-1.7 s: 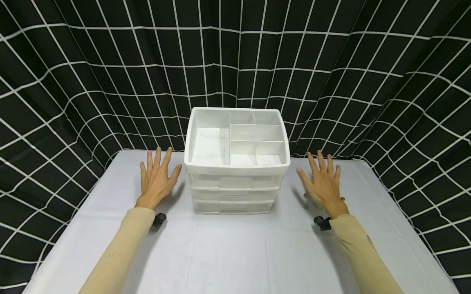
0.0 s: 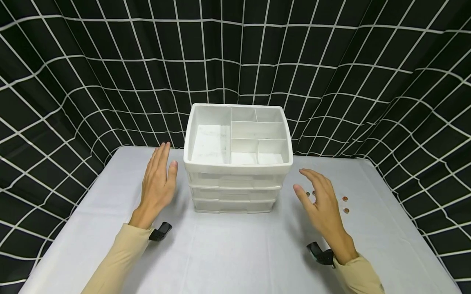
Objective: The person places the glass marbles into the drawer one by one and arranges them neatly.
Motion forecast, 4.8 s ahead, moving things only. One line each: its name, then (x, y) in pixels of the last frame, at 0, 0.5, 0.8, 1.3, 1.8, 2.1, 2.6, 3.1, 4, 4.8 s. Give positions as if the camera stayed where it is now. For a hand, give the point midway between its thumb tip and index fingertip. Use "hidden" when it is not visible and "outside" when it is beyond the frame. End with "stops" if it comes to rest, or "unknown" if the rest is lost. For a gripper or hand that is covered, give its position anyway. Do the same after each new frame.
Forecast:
clear plastic drawer: (236, 180) (236, 180) (236, 180) (236, 180) (236, 180) (236, 180) (236, 180) (237, 180) (236, 185) (236, 191)
left hand: (175, 152) (177, 147) (181, 143) (188, 139) (195, 139) (196, 139) (197, 139) (194, 140) stops
right hand: (302, 178) (284, 190) (271, 194) (257, 194) (247, 192) (242, 190) (240, 184) (238, 182) (238, 189) (239, 199)

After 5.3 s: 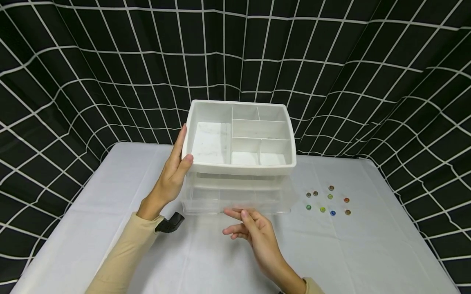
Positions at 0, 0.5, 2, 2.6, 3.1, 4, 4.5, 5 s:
right hand: (241, 211) (240, 219) (267, 231) (318, 213) (324, 201) (320, 196) (318, 197) (317, 199)

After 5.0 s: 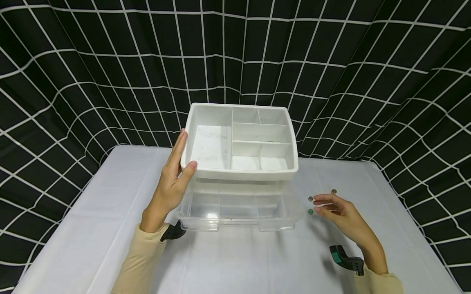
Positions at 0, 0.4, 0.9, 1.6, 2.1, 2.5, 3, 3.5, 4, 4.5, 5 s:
green glass marble: (311, 212) (311, 212) (311, 212) (309, 214) (308, 214) (307, 212) (304, 209) (304, 204) (306, 195) (305, 192) (302, 189)
right hand: (319, 203) (317, 206) (315, 211) (311, 216) (311, 216) (310, 213) (308, 208) (306, 205) (308, 196) (307, 194) (306, 191)

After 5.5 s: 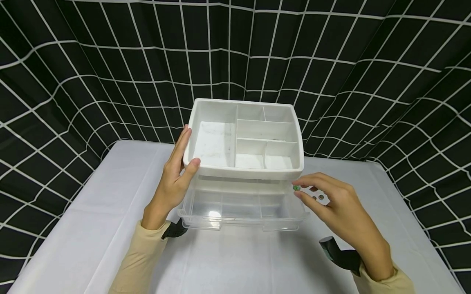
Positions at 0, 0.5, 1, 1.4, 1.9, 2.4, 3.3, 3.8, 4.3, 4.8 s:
green glass marble: (297, 188) (283, 190) (270, 192) (265, 195) (263, 198) (264, 200) (223, 213) hidden hidden hidden
right hand: (300, 191) (288, 192) (275, 195) (269, 198) (266, 201) (268, 204) (281, 196) (300, 190) (313, 194) (316, 204)

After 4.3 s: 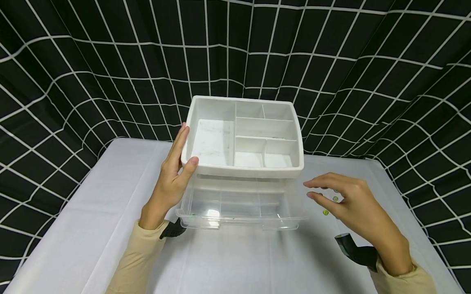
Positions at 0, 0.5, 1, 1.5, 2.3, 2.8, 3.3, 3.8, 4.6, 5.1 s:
right hand: (313, 193) (315, 203) (321, 209) (324, 212) (329, 216) (330, 216) (332, 216) (329, 218) (324, 212) (322, 208)

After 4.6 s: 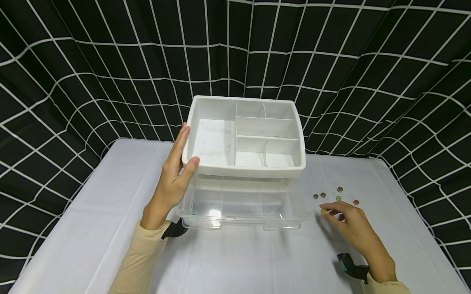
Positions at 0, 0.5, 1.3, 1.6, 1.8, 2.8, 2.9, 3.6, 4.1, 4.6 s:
yellow-green glass marble: (324, 212) (321, 208) (318, 198) (316, 196) (315, 194) (300, 192) (298, 192) (279, 197) (270, 199) (266, 201)
right hand: (327, 212) (325, 208) (321, 200) (319, 198) (318, 197) (304, 195) (302, 195) (285, 200) (274, 203) (269, 204)

